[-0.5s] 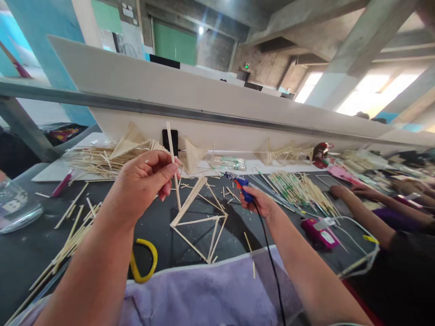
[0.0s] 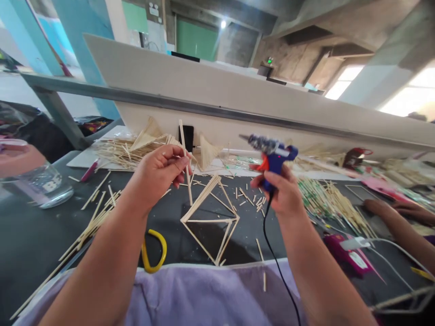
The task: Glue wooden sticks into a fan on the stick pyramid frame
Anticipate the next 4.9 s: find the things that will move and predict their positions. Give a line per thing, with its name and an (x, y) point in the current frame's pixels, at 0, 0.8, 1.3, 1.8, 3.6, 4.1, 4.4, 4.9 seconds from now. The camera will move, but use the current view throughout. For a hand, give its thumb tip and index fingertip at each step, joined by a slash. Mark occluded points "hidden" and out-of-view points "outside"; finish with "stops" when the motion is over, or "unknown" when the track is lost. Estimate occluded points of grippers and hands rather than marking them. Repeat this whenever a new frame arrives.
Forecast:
blue hot glue gun: (273, 156) (252, 206) (249, 205) (248, 205) hidden hidden (262, 187) (248, 192)
thin wooden stick: (186, 163) (192, 164) (193, 162) (194, 162) (200, 215) (201, 212) (199, 195) (198, 195)
left hand: (192, 160)/(192, 159) (196, 158)/(194, 159) (197, 157)/(195, 158) (196, 157)/(195, 157) (214, 203)/(214, 209) (213, 204)/(213, 209) (208, 192)/(207, 194) (199, 192)/(198, 197)
right hand: (263, 172)/(261, 160) (243, 218)/(238, 218) (240, 218)/(239, 220) (239, 218)/(240, 221) unknown

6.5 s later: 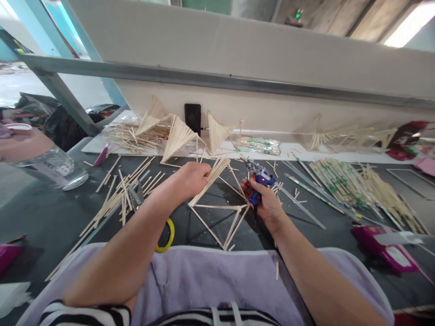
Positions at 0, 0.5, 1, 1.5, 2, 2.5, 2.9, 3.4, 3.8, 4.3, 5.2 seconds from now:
thin wooden stick: (205, 181) (213, 174) (215, 169) hidden hidden hidden hidden hidden hidden hidden hidden
left hand: (206, 178)/(205, 183) (211, 177)/(209, 183) (213, 179)/(211, 183) (214, 179)/(211, 183) (215, 179)/(212, 182) (215, 180)/(212, 183) (215, 180)/(211, 183) (215, 180)/(211, 184) (213, 179)/(205, 181) (215, 179)/(206, 171) (219, 177)/(208, 176)

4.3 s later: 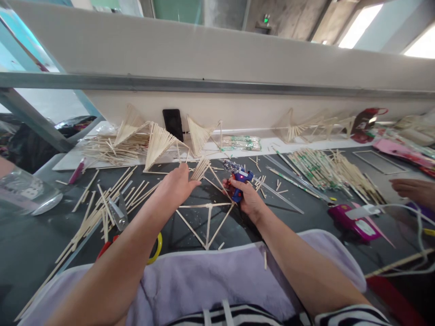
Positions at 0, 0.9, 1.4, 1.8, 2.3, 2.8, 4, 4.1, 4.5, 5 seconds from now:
left hand: (198, 182)/(189, 175) (202, 180)/(191, 180) (206, 175)/(195, 176) (204, 175)/(194, 176) (205, 173)/(194, 176) (201, 184)/(191, 180) (182, 202)/(178, 201) (181, 204)/(176, 202) (186, 199)/(180, 197) (207, 176)/(198, 171)

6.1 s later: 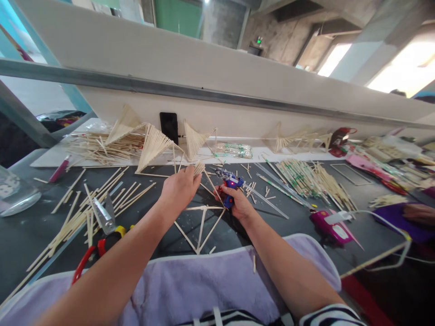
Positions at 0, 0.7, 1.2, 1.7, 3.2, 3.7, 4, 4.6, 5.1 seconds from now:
blue hot glue gun: (231, 182) (230, 182) (229, 184) (228, 184) (224, 190) (223, 190) (210, 205) stops
left hand: (200, 176)/(192, 176) (189, 185)/(180, 178) (185, 197)/(179, 190) (178, 203)/(175, 193) (182, 192)/(187, 191) (174, 206)/(180, 203) (171, 210)/(175, 206) (167, 212)/(171, 209) (157, 208)/(163, 205)
right hand: (224, 188)/(223, 186) (223, 188)/(223, 186) (223, 188)/(222, 185) (223, 188)/(223, 186) (234, 185)/(234, 195) (234, 185)/(235, 192) (212, 177)/(210, 177) (202, 172)/(202, 178) (201, 177)/(201, 171)

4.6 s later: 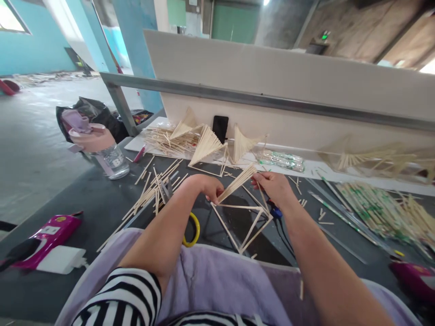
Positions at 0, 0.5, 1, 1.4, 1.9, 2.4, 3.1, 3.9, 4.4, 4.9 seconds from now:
thin wooden stick: hidden hidden hidden hidden hidden hidden hidden hidden (146, 207) (188, 254)
left hand: (216, 204)/(218, 203) (208, 198)/(211, 197) (230, 187)/(231, 183) (215, 177)/(215, 178) (157, 167)/(151, 173) (139, 156)/(134, 162) (179, 182)/(176, 185) (156, 190)/(157, 187) (156, 186)/(159, 183) (172, 240)/(172, 245)
right hand: (253, 174)/(251, 180) (252, 179)/(251, 174) (269, 281)/(260, 273) (189, 266)/(173, 246) (184, 262)/(174, 246) (185, 261)/(177, 244) (188, 255)/(182, 241) (188, 254)/(183, 239) (187, 255)/(183, 236) (196, 246)/(179, 244)

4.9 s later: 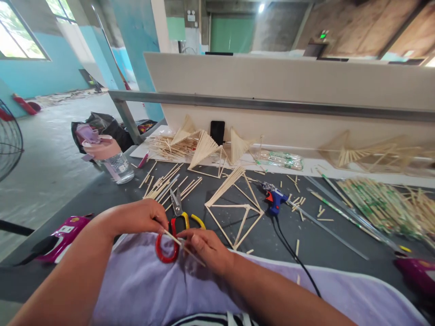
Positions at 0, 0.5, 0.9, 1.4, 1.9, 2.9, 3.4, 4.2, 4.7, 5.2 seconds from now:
thin wooden stick: (184, 247) (176, 217) (184, 206) (181, 161) (177, 102) (261, 183) (250, 174) (235, 184) stops
left hand: (169, 234)/(170, 239) (166, 198)/(162, 201) (176, 190)/(180, 192) unknown
right hand: (190, 239)/(176, 239) (189, 235)/(182, 238) (197, 224)/(192, 231) (192, 238)/(188, 220) (189, 316)/(173, 308) (268, 176)/(262, 168) (273, 156)/(268, 162) (252, 167)/(248, 173) (247, 168)/(244, 174) (245, 172)/(248, 178)

